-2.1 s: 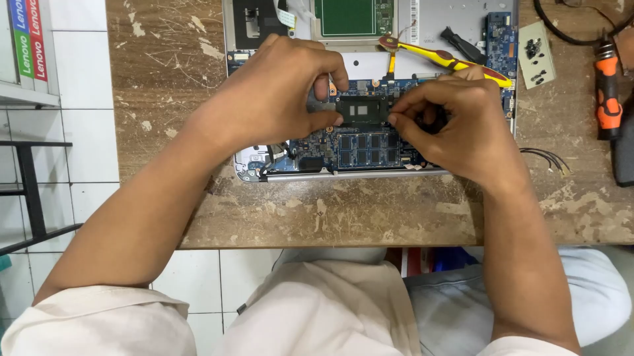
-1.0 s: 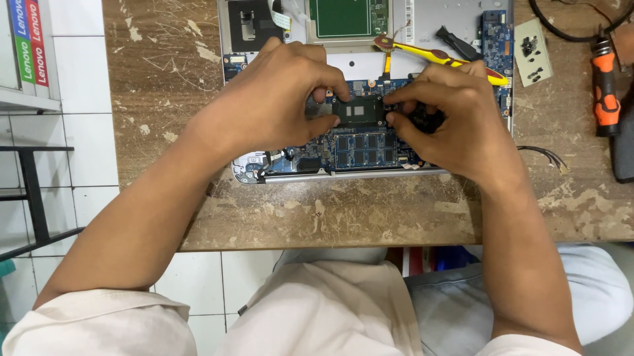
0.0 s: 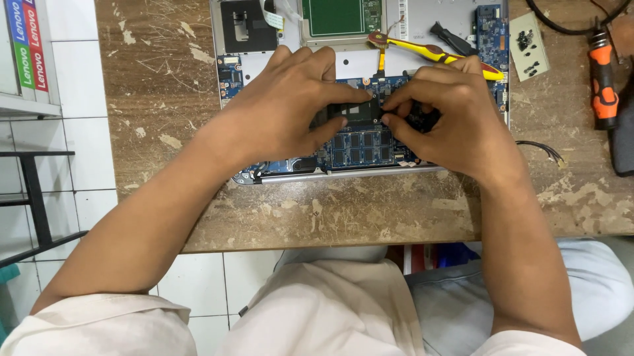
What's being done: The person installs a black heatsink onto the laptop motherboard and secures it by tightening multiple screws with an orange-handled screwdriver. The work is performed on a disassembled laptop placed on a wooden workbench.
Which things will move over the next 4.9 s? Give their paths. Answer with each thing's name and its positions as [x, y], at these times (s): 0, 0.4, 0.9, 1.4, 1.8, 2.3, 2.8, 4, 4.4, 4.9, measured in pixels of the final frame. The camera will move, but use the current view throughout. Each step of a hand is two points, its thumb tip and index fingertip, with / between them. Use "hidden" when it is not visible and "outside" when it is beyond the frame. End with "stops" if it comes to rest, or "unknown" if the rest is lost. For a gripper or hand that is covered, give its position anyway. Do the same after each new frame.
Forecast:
left hand: [340, 124]/[368, 97] [339, 122]/[370, 92] [337, 121]/[370, 92] [334, 125]/[358, 75] [333, 130]/[329, 105] [331, 127]/[332, 99] [333, 129]/[345, 98] [333, 124]/[330, 99] [330, 122]/[329, 99] [329, 129]/[329, 97]
right hand: [384, 117]/[388, 115] [385, 115]/[378, 108] [382, 112]/[375, 100] [383, 111]/[376, 98] [373, 115]/[381, 102] [371, 113]/[373, 102] [367, 119]/[366, 100] [372, 120]/[374, 100] [373, 119]/[377, 97] [377, 109]/[381, 95]

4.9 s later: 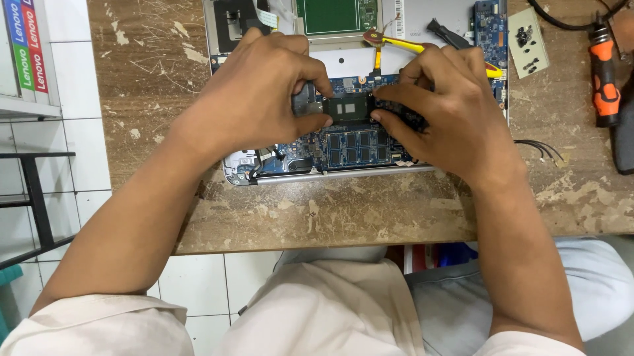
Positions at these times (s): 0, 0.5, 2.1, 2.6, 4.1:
left hand: [325, 129]/[325, 97] [326, 130]/[324, 99] [325, 132]/[324, 102] [325, 129]/[326, 103] [325, 134]/[320, 111]
right hand: [374, 109]/[378, 95] [375, 107]/[382, 94] [626, 36]/[618, 35] [598, 39]/[590, 28] [574, 6]/outside

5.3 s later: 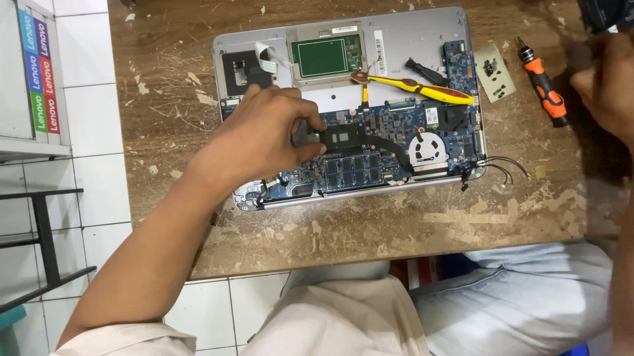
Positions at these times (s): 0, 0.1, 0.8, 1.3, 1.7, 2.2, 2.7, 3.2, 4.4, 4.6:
black dual-fan heatsink: [609, 16] [613, 15] [528, 54] [392, 92] [371, 74] [357, 96] [338, 114] [336, 133] [336, 141] [341, 136]
left hand: [321, 159]/[318, 137] [321, 159]/[319, 136] [341, 148]/[331, 135] [355, 152]/[351, 134] [326, 127]/[329, 138] [285, 106]/[302, 123] [274, 114]/[292, 125] [282, 141]/[286, 135] [272, 150]/[261, 159] [281, 203]/[255, 205]
right hand: [589, 70]/[596, 51] [595, 66]/[603, 55] [570, 33]/[533, 34] [394, 72]/[389, 42] [382, 81]/[391, 67] [487, 133]/[501, 99] [429, 164]/[436, 108] [425, 185]/[433, 130] [430, 183]/[441, 133] [435, 181]/[451, 124]

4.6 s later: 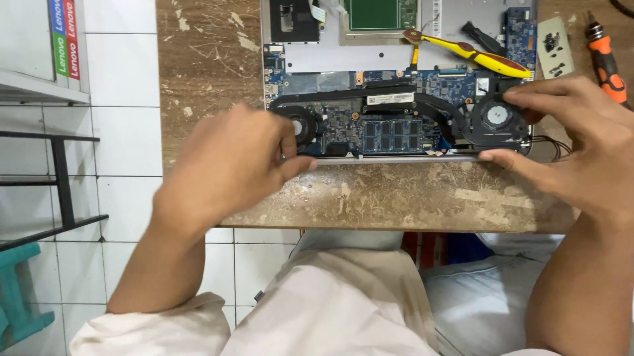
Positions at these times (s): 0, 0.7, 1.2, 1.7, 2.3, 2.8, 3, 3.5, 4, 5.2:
left hand: [317, 158]/[289, 158] [310, 155]/[300, 148] [312, 153]/[302, 152] [310, 161]/[303, 163] [281, 173]/[278, 164] [330, 169]/[307, 168] [364, 125]/[348, 101] [372, 118]/[373, 85] [372, 117]/[372, 90] [370, 112]/[370, 98]
right hand: [480, 153]/[510, 92] [478, 143]/[509, 87] [472, 144]/[500, 92] [470, 144]/[498, 92] [467, 155]/[489, 98] [467, 158]/[486, 107] [468, 162]/[487, 110] [479, 149]/[494, 111] [453, 114]/[445, 109] [407, 105]/[403, 94]

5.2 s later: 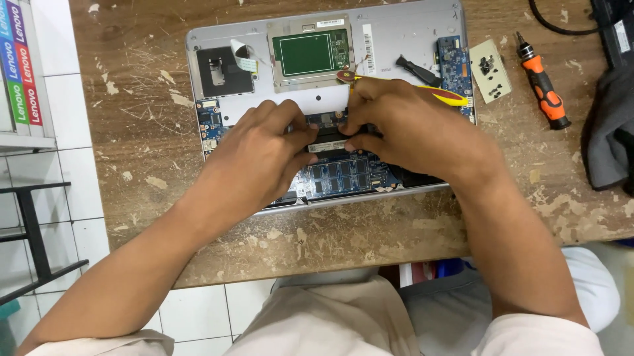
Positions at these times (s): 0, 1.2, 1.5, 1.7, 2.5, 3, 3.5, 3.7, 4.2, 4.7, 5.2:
orange-handled screwdriver: [541, 85] [514, 48] [443, 102] [407, 100] [367, 102] [365, 106] [364, 115] [368, 103] stops
left hand: [314, 158]/[313, 143] [326, 154]/[337, 122] [328, 157]/[334, 129] [321, 158]/[332, 127] [316, 157]/[331, 127] [314, 157]/[330, 129] [319, 163]/[324, 123] [311, 163]/[319, 125] [307, 158]/[315, 127] [315, 161]/[316, 134] [315, 159]/[317, 135]
right hand: [351, 146]/[346, 134] [515, 72]/[526, 56] [426, 118]/[452, 89] [395, 121]/[417, 61] [364, 109]/[373, 67] [364, 121]/[369, 79] [359, 128]/[364, 89] [350, 124]/[373, 76] [346, 124]/[368, 72] [344, 121]/[366, 69] [345, 124]/[363, 74]

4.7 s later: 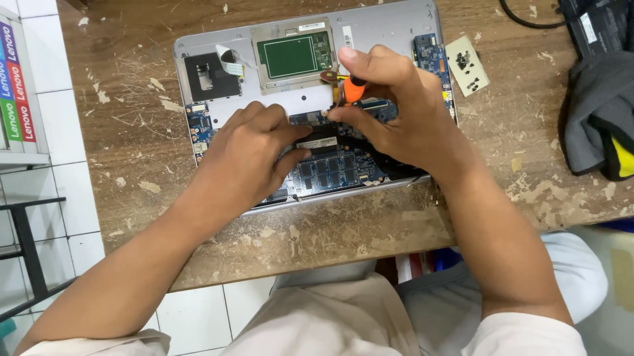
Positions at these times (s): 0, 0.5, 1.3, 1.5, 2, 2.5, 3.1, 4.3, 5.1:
orange-handled screwdriver: [352, 92] [349, 96] [346, 93] [341, 100] [342, 93] [351, 90] [354, 89] [350, 95] [346, 94]
left hand: [307, 156]/[307, 130] [307, 155]/[308, 132] [308, 155]/[309, 132] [307, 159]/[308, 135] [308, 158]/[309, 134] [305, 159]/[308, 134] [306, 157]/[308, 133] [286, 158]/[312, 124] [304, 164]/[323, 130]
right hand: [332, 115]/[348, 61] [333, 118]/[345, 66] [336, 120]/[341, 60] [344, 118]/[332, 70] [341, 113]/[335, 60] [335, 120]/[350, 57] [342, 118]/[353, 55] [333, 121]/[351, 61] [342, 112]/[344, 65]

